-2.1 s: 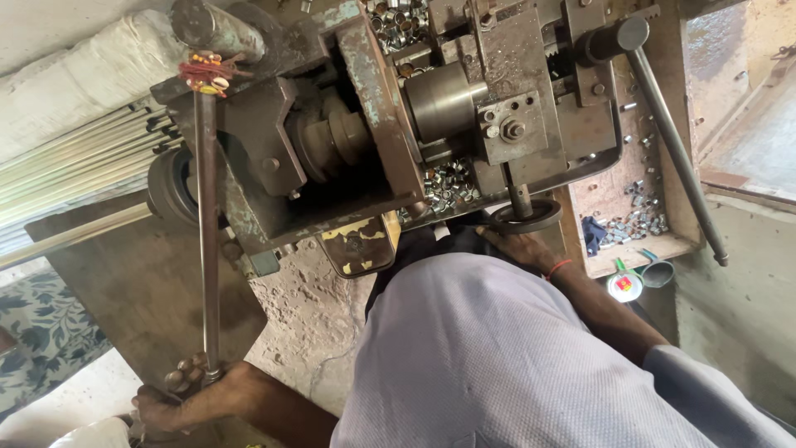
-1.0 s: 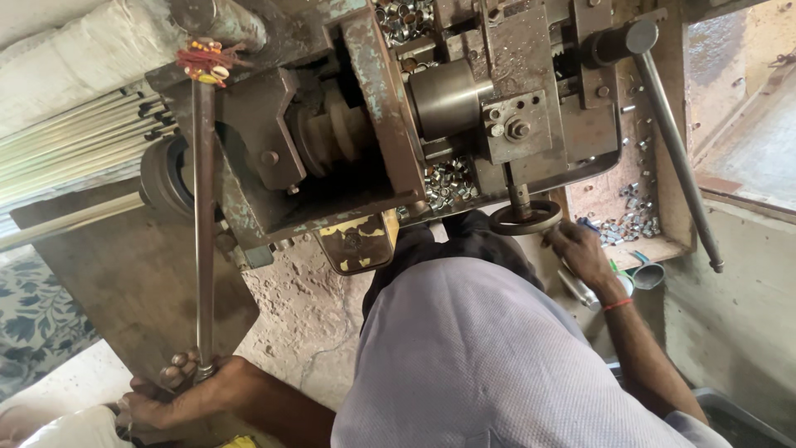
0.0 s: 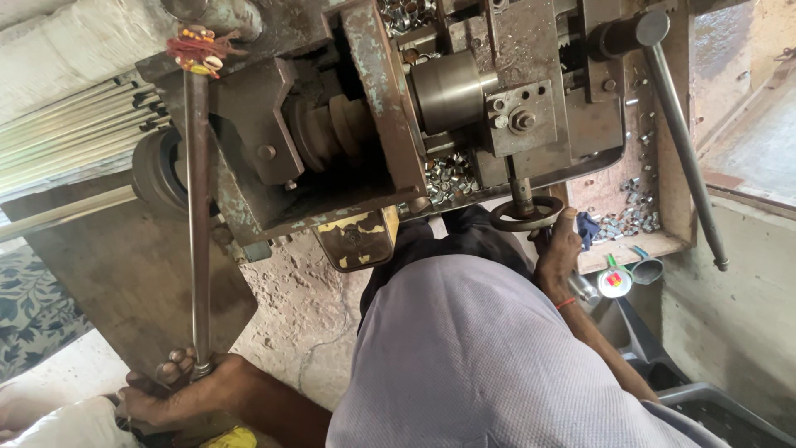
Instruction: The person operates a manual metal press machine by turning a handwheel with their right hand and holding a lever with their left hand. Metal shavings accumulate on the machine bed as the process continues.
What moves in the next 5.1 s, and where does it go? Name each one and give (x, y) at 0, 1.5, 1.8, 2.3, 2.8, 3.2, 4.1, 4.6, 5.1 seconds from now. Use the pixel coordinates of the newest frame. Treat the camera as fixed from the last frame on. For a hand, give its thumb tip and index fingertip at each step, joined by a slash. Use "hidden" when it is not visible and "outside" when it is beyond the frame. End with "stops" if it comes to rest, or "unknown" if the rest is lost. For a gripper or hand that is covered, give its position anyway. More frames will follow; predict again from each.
long steel lever: (199, 220) (207, 218) (214, 241) (210, 229) (227, 217) (214, 218) (205, 222) stops
left hand: (121, 396)/(135, 372) (160, 388)/(139, 370) (160, 415)/(168, 390) (153, 395)/(152, 376) (223, 351)/(186, 373) (154, 390)/(144, 388) (136, 392)/(137, 371) (135, 384)/(142, 371) (163, 376)/(134, 371)
right hand: (575, 209)/(537, 223) (599, 191)/(566, 227) (506, 230)/(510, 220) (505, 237)/(499, 227) (541, 212)/(548, 200) (503, 230)/(492, 219) (582, 202)/(545, 224) (591, 198)/(558, 232) (513, 224)/(514, 221)

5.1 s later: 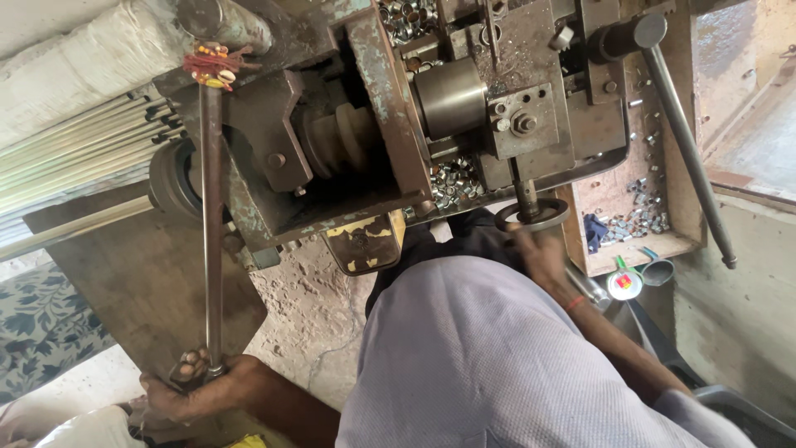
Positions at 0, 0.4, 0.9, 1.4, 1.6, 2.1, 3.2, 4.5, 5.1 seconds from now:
left hand: (172, 380)/(144, 376) (151, 399)/(148, 374) (212, 357)/(173, 390) (148, 401)/(145, 374) (145, 399)/(143, 380) (139, 392)/(144, 379) (167, 394)/(141, 378) (171, 379)/(148, 380) (153, 405)/(143, 379)
right hand: (517, 227)/(518, 224) (550, 235)/(538, 240) (524, 218)/(514, 202) (517, 223)/(515, 216) (529, 231)/(522, 243) (589, 206)/(560, 241) (501, 243)/(500, 229) (589, 207)/(552, 228) (574, 212)/(547, 229)

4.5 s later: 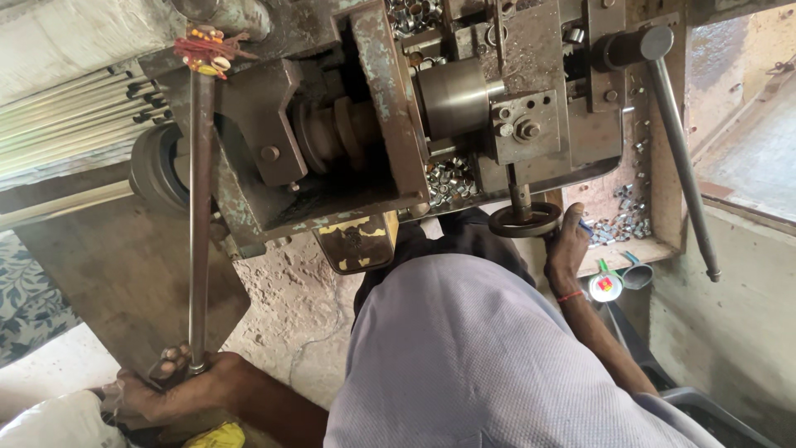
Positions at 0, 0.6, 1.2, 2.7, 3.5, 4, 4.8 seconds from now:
long steel lever: (199, 220) (199, 216) (195, 212) (197, 211) (198, 209) (210, 208) (198, 211)
left hand: (156, 370)/(130, 371) (136, 396)/(125, 369) (180, 354)/(137, 377) (131, 395)/(122, 366) (167, 360)/(125, 365) (202, 347)/(146, 376) (132, 391)/(125, 362)
right hand: (583, 206)/(545, 225) (568, 210)/(540, 226) (505, 243)/(508, 242) (583, 201)/(558, 234) (543, 220)/(537, 226) (520, 214)/(516, 206) (563, 205)/(538, 221)

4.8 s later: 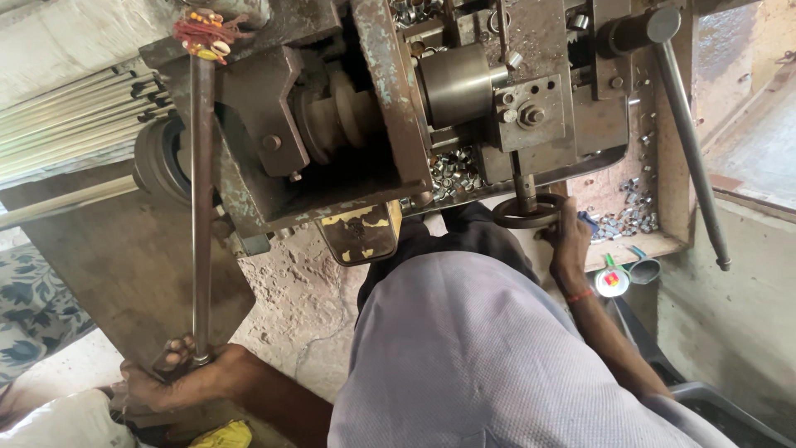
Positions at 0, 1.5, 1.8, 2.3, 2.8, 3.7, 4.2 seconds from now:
left hand: (136, 387)/(128, 358) (203, 352)/(170, 380) (134, 381)/(128, 358) (137, 384)/(129, 359) (163, 371)/(132, 364) (199, 330)/(145, 366) (140, 382)/(133, 360)
right hand: (569, 203)/(543, 218) (519, 210)/(515, 207) (497, 229)/(499, 231) (532, 217)/(522, 227) (590, 191)/(564, 228) (520, 240)/(526, 246) (519, 229)/(520, 216)

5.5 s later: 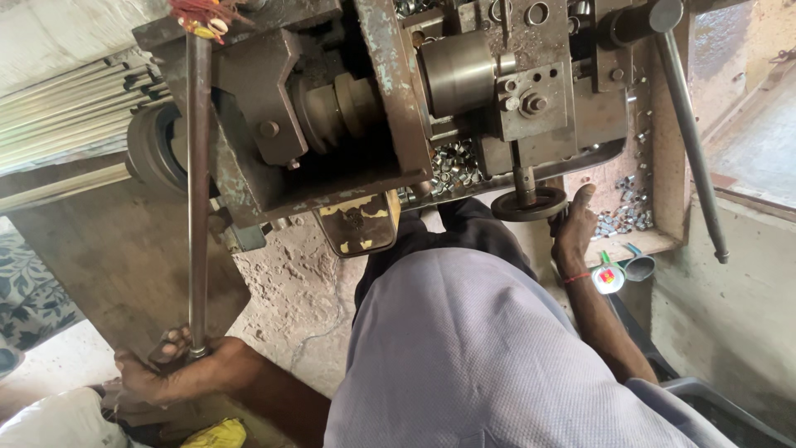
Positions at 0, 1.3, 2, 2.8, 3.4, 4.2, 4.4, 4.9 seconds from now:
left hand: (189, 335)/(135, 362) (159, 347)/(119, 357) (165, 361)/(131, 356) (122, 376)/(94, 374) (192, 339)/(150, 366) (188, 337)/(123, 359) (198, 338)/(128, 362) (128, 376)/(120, 351)
right hand: (594, 188)/(562, 223) (512, 230)/(509, 209) (581, 193)/(546, 202) (484, 218)/(488, 213) (522, 211)/(519, 202) (534, 209)/(524, 227) (581, 191)/(546, 200) (574, 191)/(548, 224)

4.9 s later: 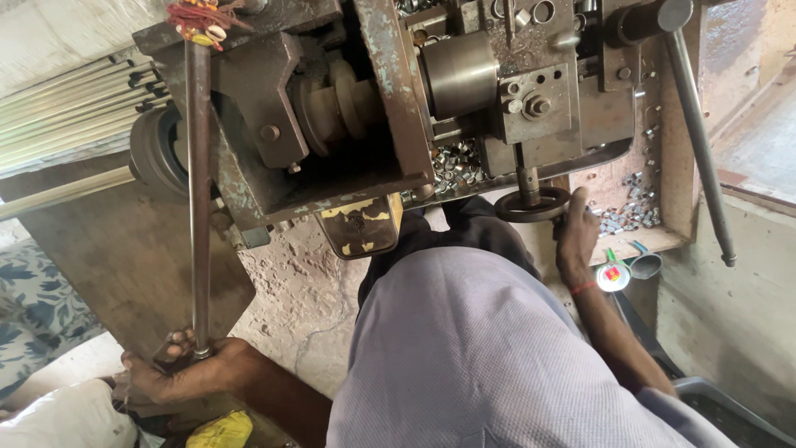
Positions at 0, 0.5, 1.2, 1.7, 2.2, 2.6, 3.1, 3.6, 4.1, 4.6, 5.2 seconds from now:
left hand: (136, 375)/(128, 350) (144, 379)/(128, 351) (145, 377)/(127, 353) (139, 374)/(136, 350) (137, 370)/(136, 346) (142, 369)/(142, 342) (174, 342)/(139, 350) (151, 370)/(130, 352) (156, 361)/(133, 358) (141, 371)/(136, 347) (142, 364)/(140, 343)
right hand: (581, 191)/(554, 224) (554, 216)/(546, 227) (536, 224)/(531, 213) (568, 200)/(546, 218) (596, 188)/(567, 224) (542, 210)/(543, 218) (522, 231)/(511, 231) (500, 224)/(496, 221) (534, 210)/(524, 227) (596, 187)/(566, 227) (520, 208)/(520, 211)

